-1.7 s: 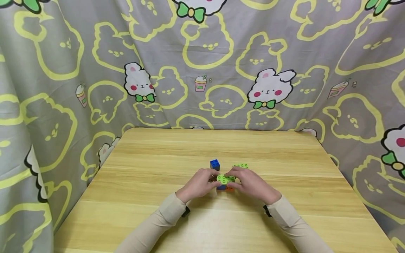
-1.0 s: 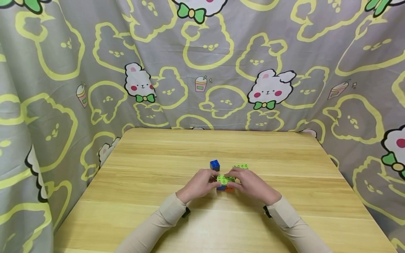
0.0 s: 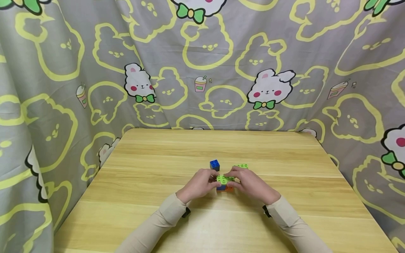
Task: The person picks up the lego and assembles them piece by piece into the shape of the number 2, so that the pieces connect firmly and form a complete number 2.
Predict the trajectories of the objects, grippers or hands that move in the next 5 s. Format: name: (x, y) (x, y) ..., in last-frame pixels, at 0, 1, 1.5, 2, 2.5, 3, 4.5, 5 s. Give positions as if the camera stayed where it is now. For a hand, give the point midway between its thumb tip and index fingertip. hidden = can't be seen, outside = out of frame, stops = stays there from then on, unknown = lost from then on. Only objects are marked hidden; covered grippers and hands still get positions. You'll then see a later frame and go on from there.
right hand: (226, 182) (226, 182) (226, 182) (226, 182) (226, 183) (227, 179) (216, 166) (215, 168)

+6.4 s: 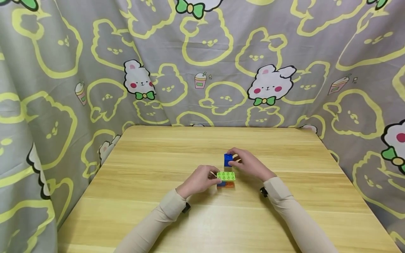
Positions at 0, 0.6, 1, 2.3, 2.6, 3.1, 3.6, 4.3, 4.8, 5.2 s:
blue square lego brick: (228, 160) (233, 164) (234, 165) (231, 171) stops
right hand: (227, 160) (233, 164) (233, 166) (231, 175) (231, 175) (231, 176) stops

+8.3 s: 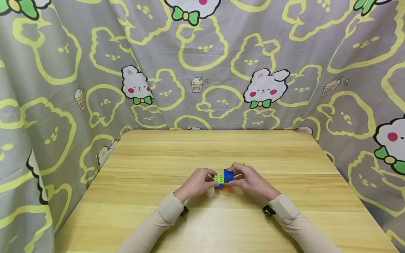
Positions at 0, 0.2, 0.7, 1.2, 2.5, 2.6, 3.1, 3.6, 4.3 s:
right hand: (229, 180) (229, 180) (229, 181) (229, 181) (237, 164) (238, 162) (242, 159) (241, 163) (241, 167)

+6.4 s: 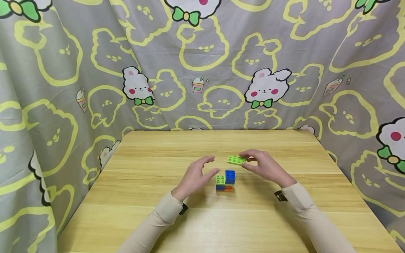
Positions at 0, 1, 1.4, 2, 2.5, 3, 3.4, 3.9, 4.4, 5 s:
lime green flat lego plate: (237, 160) (228, 169) (227, 171) (227, 172) stops
left hand: (218, 164) (221, 169) (220, 173) stops
right hand: (241, 162) (233, 171) (232, 174) stops

